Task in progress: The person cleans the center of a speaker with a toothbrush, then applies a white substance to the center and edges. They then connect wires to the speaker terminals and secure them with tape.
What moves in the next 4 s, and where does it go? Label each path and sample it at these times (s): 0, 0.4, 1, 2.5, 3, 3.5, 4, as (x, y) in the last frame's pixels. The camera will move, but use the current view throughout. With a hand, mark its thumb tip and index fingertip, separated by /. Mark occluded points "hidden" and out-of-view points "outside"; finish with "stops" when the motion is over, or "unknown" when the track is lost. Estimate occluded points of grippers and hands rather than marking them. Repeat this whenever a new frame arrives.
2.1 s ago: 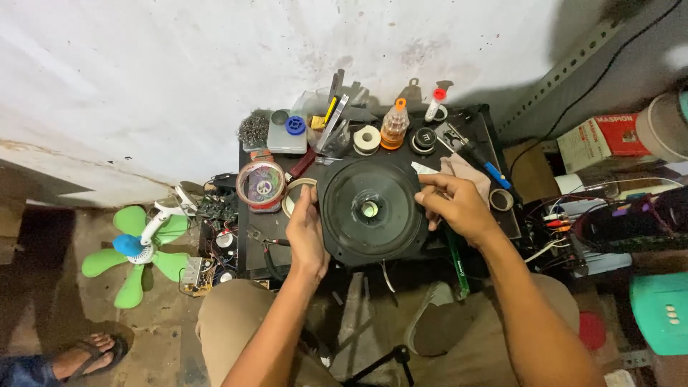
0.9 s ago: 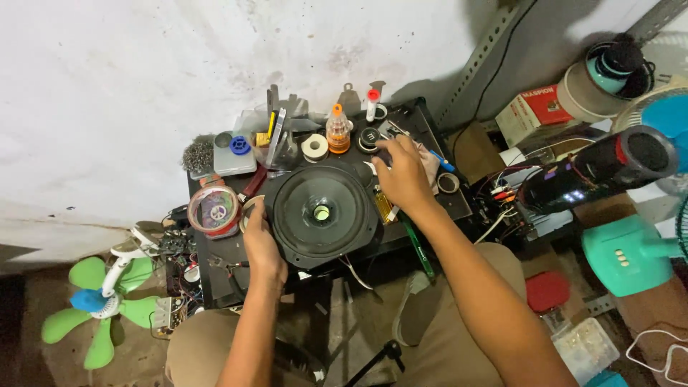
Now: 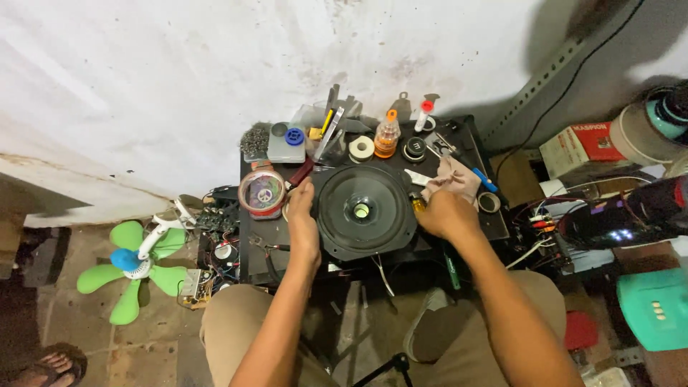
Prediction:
yellow lighter: (417, 205) (448, 160) (370, 188) (424, 163) (435, 156) (420, 159) (416, 159)
left hand: (309, 187)/(308, 176) (312, 187)/(310, 176) (366, 206)/(366, 201) (306, 183)/(295, 173) (307, 178)/(296, 170) (298, 173)/(284, 165) (318, 158)/(313, 152)
right hand: (412, 211)/(429, 214) (446, 172)/(441, 171) (377, 203)/(372, 194) (429, 178)/(421, 166) (435, 174)/(428, 159) (431, 177)/(429, 151) (428, 179)/(426, 155)

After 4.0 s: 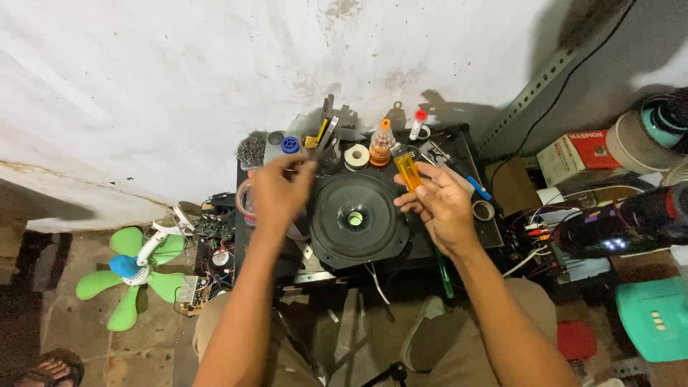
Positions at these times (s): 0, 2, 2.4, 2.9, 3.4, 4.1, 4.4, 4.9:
right hand: (418, 188)/(417, 165) (429, 182)/(424, 177) (448, 182)/(440, 175) (436, 199)/(425, 193) (398, 195)/(401, 192) (394, 191)/(392, 197) stops

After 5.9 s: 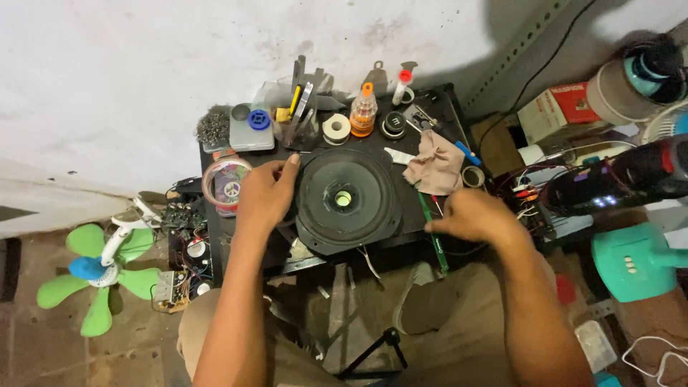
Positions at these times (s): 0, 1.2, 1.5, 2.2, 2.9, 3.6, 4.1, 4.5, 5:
green toothbrush: (435, 239) (421, 149) (394, 152) (392, 147) (371, 74) (334, 75) (363, 128) (367, 128) (370, 127)
right hand: (430, 228)/(449, 230) (387, 160)/(381, 157) (363, 172)/(359, 167) (364, 166)/(361, 162) (346, 80)/(342, 81) (311, 88)/(326, 111) (345, 141)/(354, 149) (345, 141)/(355, 149) (342, 129)/(353, 143)

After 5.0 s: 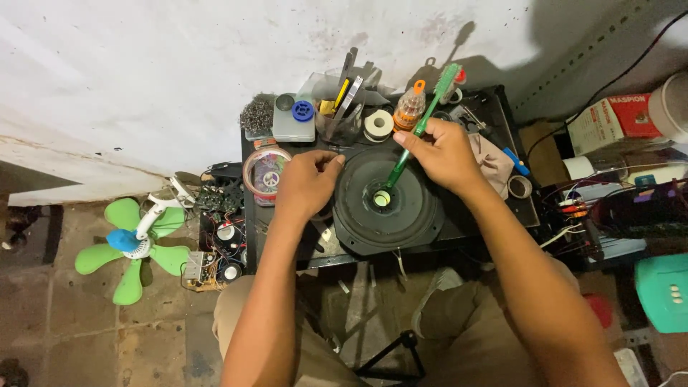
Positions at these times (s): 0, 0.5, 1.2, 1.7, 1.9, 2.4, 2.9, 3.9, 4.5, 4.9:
green toothbrush: (423, 126) (421, 126) (422, 58) (342, 61) stops
left hand: (339, 159)/(334, 159) (339, 159)/(334, 160) (299, 141)/(304, 141) (282, 137)/(286, 137) (292, 140)/(298, 141) (310, 146)/(314, 146) (317, 152)/(316, 150) (320, 140)/(319, 138) (310, 128)/(313, 125) (345, 184)/(352, 184)
right hand: (392, 126)/(402, 141) (392, 130)/(404, 146) (379, 69)/(384, 84) (333, 59)/(347, 59) unknown

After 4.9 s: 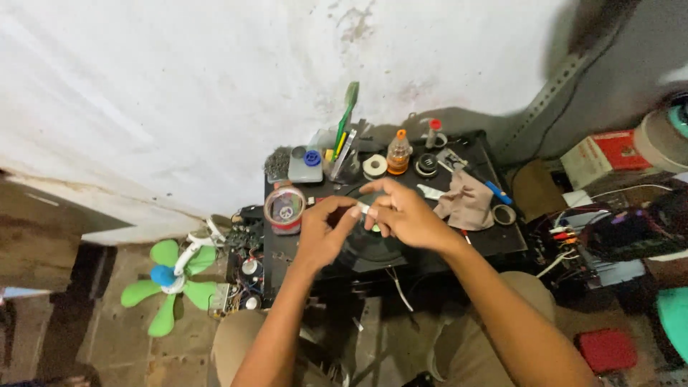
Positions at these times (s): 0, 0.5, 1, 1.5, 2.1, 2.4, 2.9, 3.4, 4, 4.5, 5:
small white paper strip: (364, 209) (390, 200) (389, 194) (393, 201) (399, 207) (395, 212) (390, 212) (389, 213) (397, 204) (409, 194) (381, 212)
left hand: (358, 208)/(363, 209) (373, 190)/(378, 203) (368, 188)/(373, 195) (390, 199)/(388, 200) (349, 192)/(345, 183) (352, 195)/(344, 182) stops
right hand: (376, 214)/(363, 192) (406, 205)/(393, 181) (424, 193)/(417, 175) (394, 199)/(392, 196) (394, 212)/(398, 212) (394, 214)/(396, 214) (392, 215)/(396, 215) (393, 215)/(396, 217) (396, 207)/(398, 210) (402, 195)/(403, 194) (377, 221)/(382, 216)

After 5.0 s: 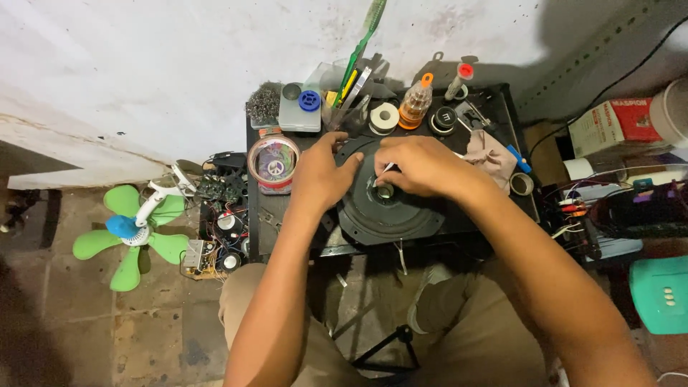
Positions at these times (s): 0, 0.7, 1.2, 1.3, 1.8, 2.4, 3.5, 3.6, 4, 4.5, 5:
small white paper strip: (385, 171) (388, 165) (384, 174) (383, 175) (383, 172) (382, 169) (439, 147) (438, 151) (440, 146) (436, 142) (446, 138)
left hand: (357, 154)/(342, 138) (358, 154)/(343, 138) (358, 152)/(342, 136) (358, 152)/(342, 137) (357, 153)/(342, 138) (356, 153)/(342, 137) (358, 154)/(341, 138) (359, 154)/(342, 138) (354, 154)/(338, 143) (353, 145)/(341, 152) (352, 136)/(348, 146)
right hand: (380, 182)/(386, 176) (381, 173)/(389, 166) (385, 174)/(392, 173) (385, 175)/(390, 172) (383, 178)/(384, 171) (389, 168)/(395, 165) (449, 152)/(441, 136) (445, 151)/(438, 144) (446, 147)/(444, 147) (444, 145)/(440, 150) (453, 141)/(448, 146)

